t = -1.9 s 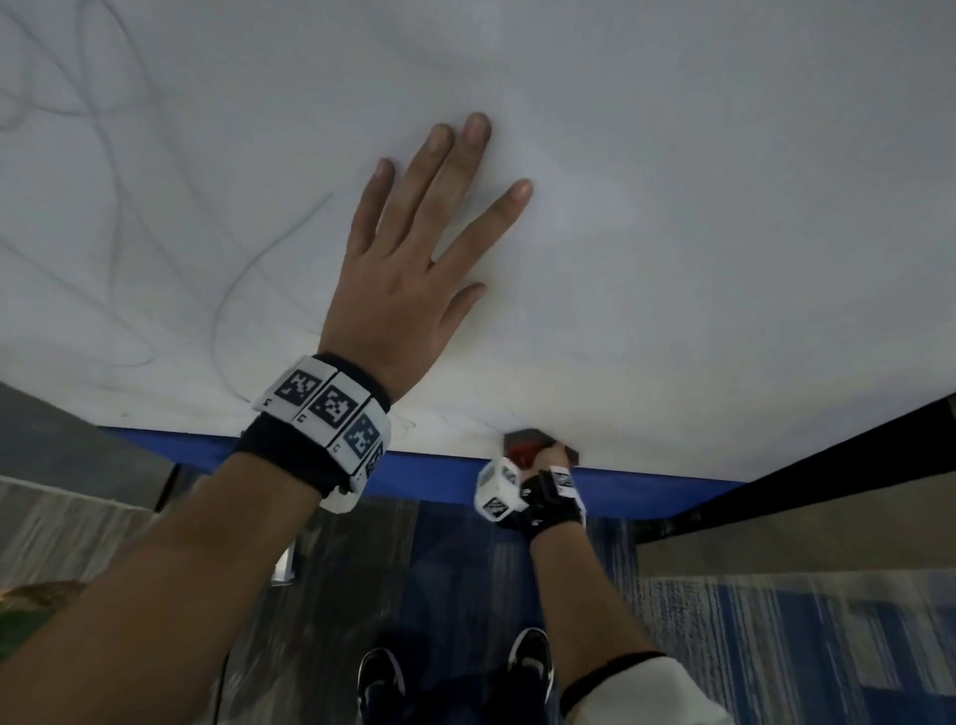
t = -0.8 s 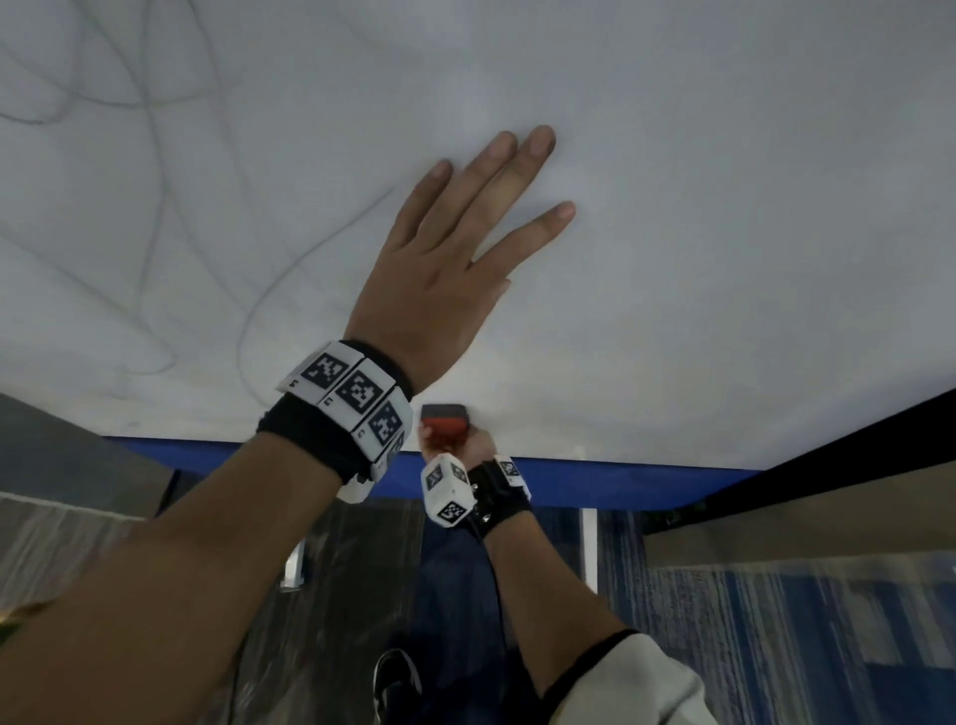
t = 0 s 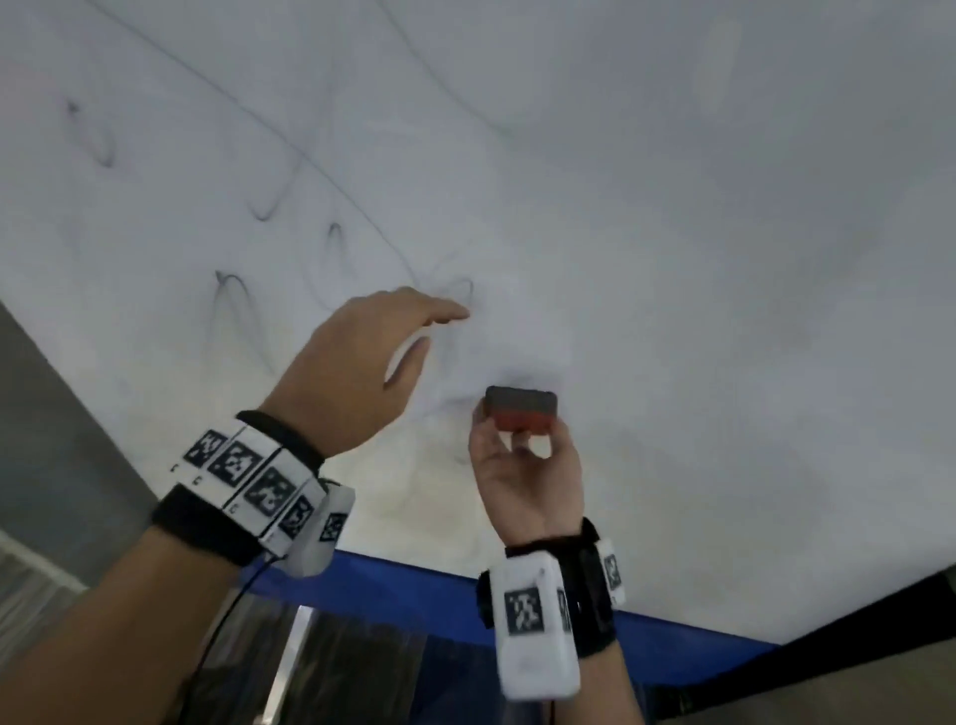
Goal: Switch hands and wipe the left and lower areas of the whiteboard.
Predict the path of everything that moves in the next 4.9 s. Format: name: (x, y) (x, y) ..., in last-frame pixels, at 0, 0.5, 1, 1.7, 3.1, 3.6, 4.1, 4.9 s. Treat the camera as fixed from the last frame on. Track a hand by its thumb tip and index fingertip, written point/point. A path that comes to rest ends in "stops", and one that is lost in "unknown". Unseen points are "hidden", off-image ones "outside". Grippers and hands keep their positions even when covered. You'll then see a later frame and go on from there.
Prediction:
red board eraser: (520, 410) (488, 189) outside outside outside outside outside outside
left hand: (424, 343)/(464, 317) (472, 213)/(505, 127) outside outside outside outside outside outside
right hand: (536, 408)/(522, 413) (514, 207)/(501, 167) outside outside outside outside outside outside

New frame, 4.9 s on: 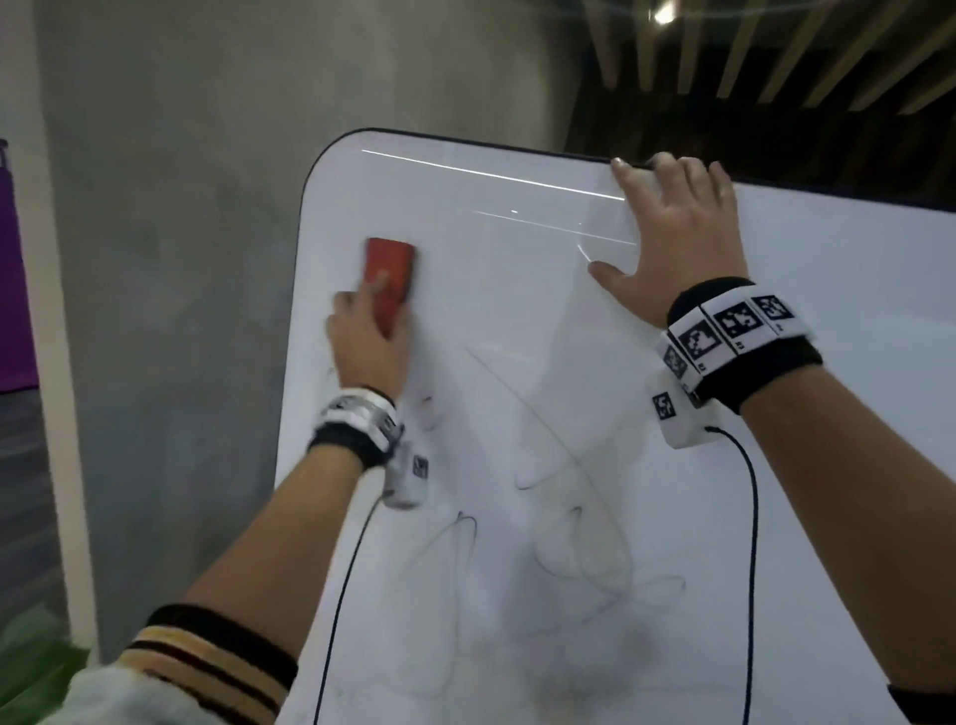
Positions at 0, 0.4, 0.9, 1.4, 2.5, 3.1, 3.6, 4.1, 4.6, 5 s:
red board eraser: (387, 284) (499, 328) (635, 451) (714, 507) (597, 563) (601, 559) (639, 560) (567, 638) (622, 489) (603, 638)
left hand: (405, 309)/(385, 282) (504, 358)/(496, 325) (627, 484)/(630, 453) (687, 531)/(711, 504) (605, 593)/(595, 562) (608, 593)/(595, 560) (621, 592)/(639, 564) (594, 663)/(566, 632) (617, 528)/(614, 498) (603, 671)/(604, 646)
right hand: (595, 257)/(628, 163) (673, 278)/(697, 194) (760, 379)/(778, 301) (825, 395)/(819, 330) (813, 431)/(817, 360) (818, 492)/(820, 426) (818, 499)/(818, 434) (812, 501)/(816, 436) (811, 501)/(818, 439) (822, 511)/(818, 447)

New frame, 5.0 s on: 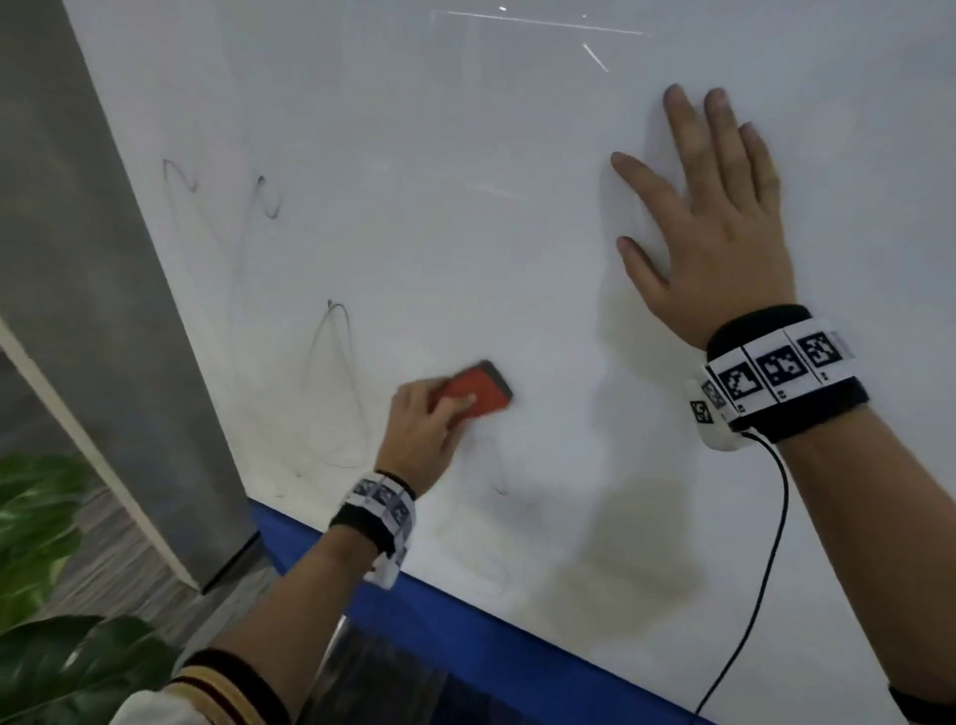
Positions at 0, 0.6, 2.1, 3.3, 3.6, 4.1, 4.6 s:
red board eraser: (469, 395) (446, 472) (505, 561) (443, 548) (441, 417) (368, 412) (319, 358)
left hand: (469, 420)/(468, 400) (466, 476)/(444, 470) (500, 552)/(501, 565) (436, 530)/(439, 547) (457, 417)/(441, 422) (360, 394)/(360, 410) (318, 344)/(317, 358)
right hand: (635, 227)/(635, 151) (639, 239)/(630, 166) (586, 420)/(561, 373) (575, 426)/(558, 379) (545, 380)/(531, 316) (537, 319)/(518, 248) (482, 246)/(469, 167)

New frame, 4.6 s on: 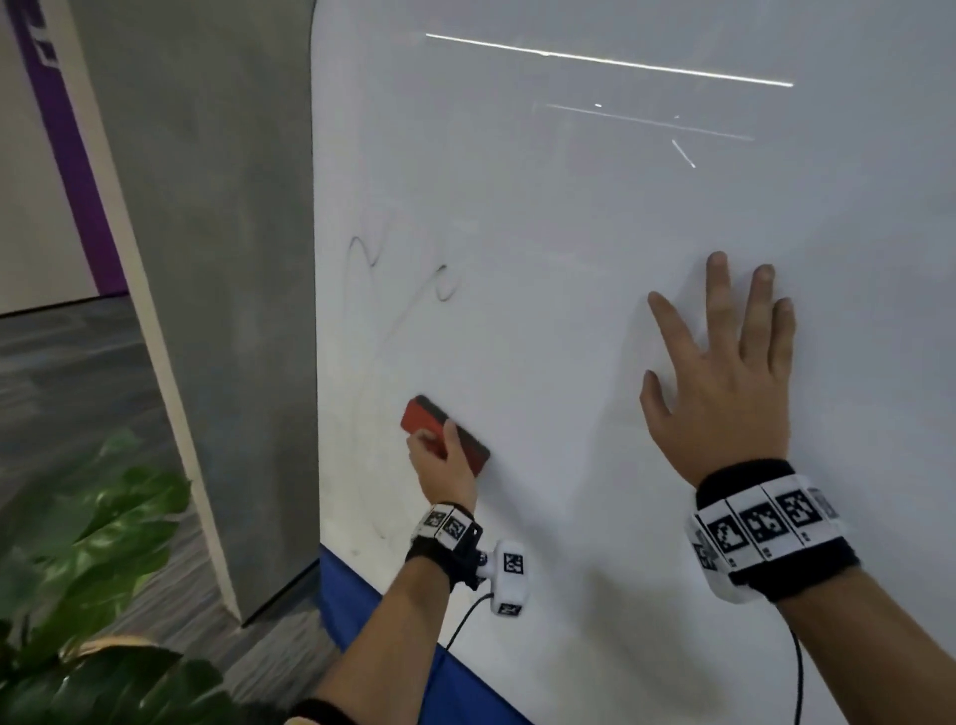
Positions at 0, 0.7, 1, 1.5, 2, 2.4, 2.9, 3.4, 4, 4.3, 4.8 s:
red board eraser: (445, 435) (369, 248) (374, 178) (397, 246) (393, 249) (382, 301) (335, 366) (339, 324) (354, 379) (383, 389) (418, 428)
left hand: (447, 421)/(443, 435) (383, 247)/(370, 256) (390, 179)/(374, 186) (414, 266)/(398, 262) (408, 255)/(390, 257) (392, 302)/(375, 307) (342, 360)/(331, 368) (350, 318)/(340, 331) (359, 372)/(351, 383) (397, 392)/(385, 397) (434, 438)/(415, 440)
right hand: (666, 369)/(672, 293) (597, 272)/(610, 201) (586, 267)/(601, 195) (585, 290)/(599, 207) (555, 329)/(563, 251) (519, 369)/(514, 299) (505, 361)/(505, 295) (501, 359)/(504, 297) (502, 367)/(502, 301) (503, 372)/(501, 307) (496, 373)/(494, 313)

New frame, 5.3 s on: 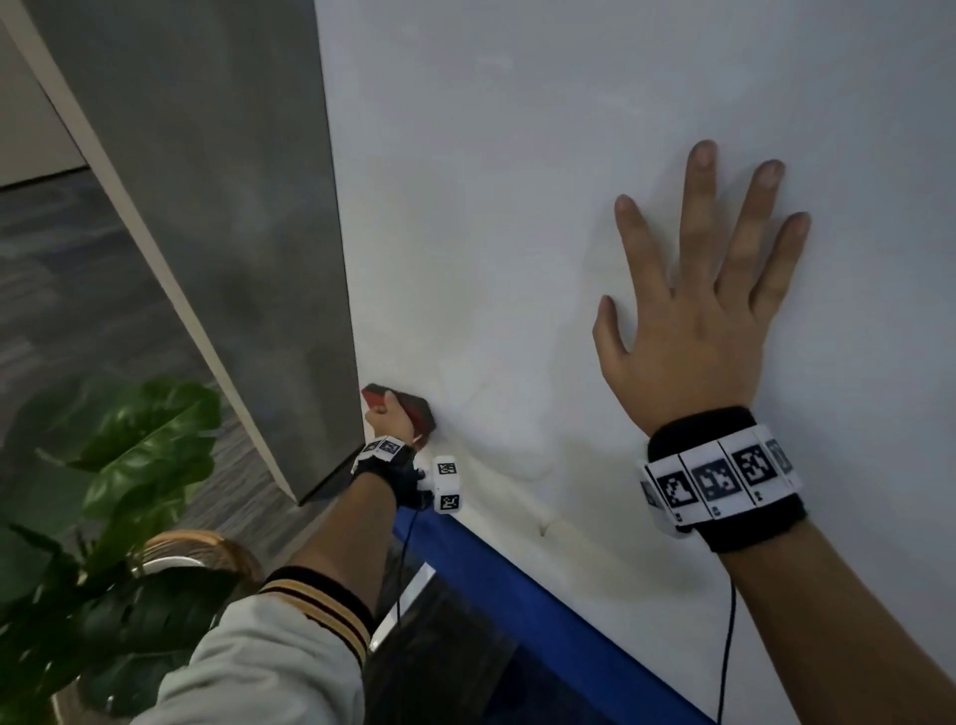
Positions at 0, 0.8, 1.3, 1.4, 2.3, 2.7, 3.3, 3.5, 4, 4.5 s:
red board eraser: (399, 413) (494, 388) (488, 460) (515, 431) (569, 565) (413, 435) (405, 409) (402, 381) (398, 411) (463, 529)
left hand: (390, 390)/(391, 405) (491, 375)/(478, 396) (486, 440)/(477, 450) (506, 419)/(500, 436) (563, 539)/(565, 556) (403, 426)/(396, 443) (397, 397)/(399, 412) (391, 371)/(392, 388) (392, 404)/(390, 419) (453, 510)/(452, 524)
right hand: (626, 291)/(640, 193) (623, 356)/(618, 278) (646, 380)/(620, 307) (648, 382)/(621, 311) (644, 426)/(611, 366) (645, 429)/(611, 373) (591, 452)/(552, 413) (561, 450)/(530, 431) (546, 456)/(518, 436) (545, 464)/(524, 445)

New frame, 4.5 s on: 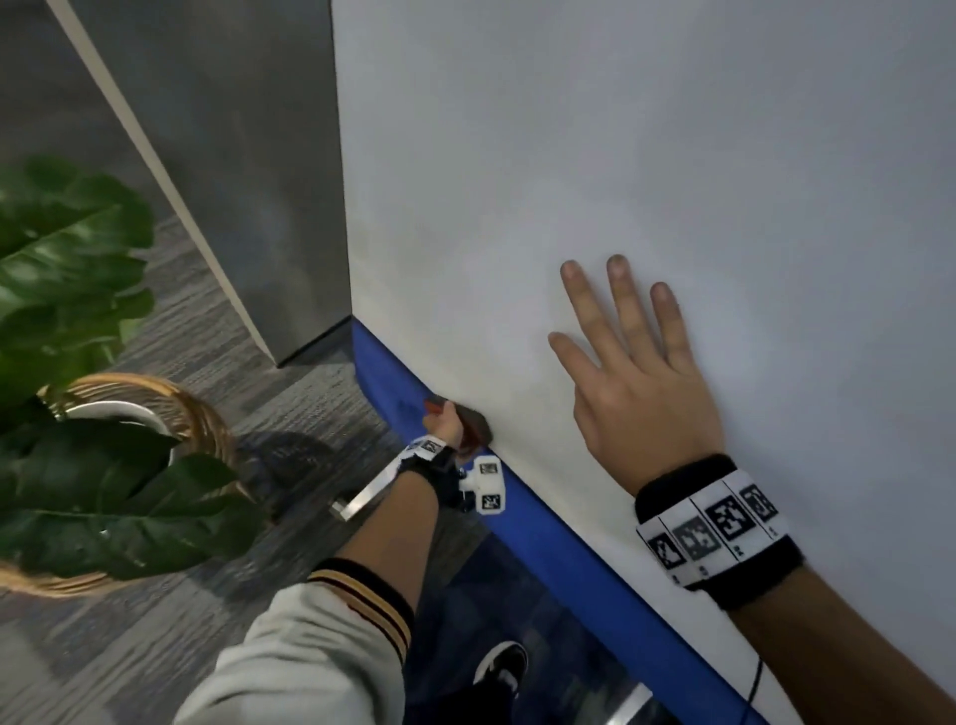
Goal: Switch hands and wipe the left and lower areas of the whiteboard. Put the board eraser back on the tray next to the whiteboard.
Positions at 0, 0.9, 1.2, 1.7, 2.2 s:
red board eraser: (459, 423) (651, 438) outside hidden outside
left hand: (451, 401)/(446, 416) (668, 473)/(629, 421) outside outside outside
right hand: (606, 364)/(577, 333) (672, 546)/(682, 515) outside unknown

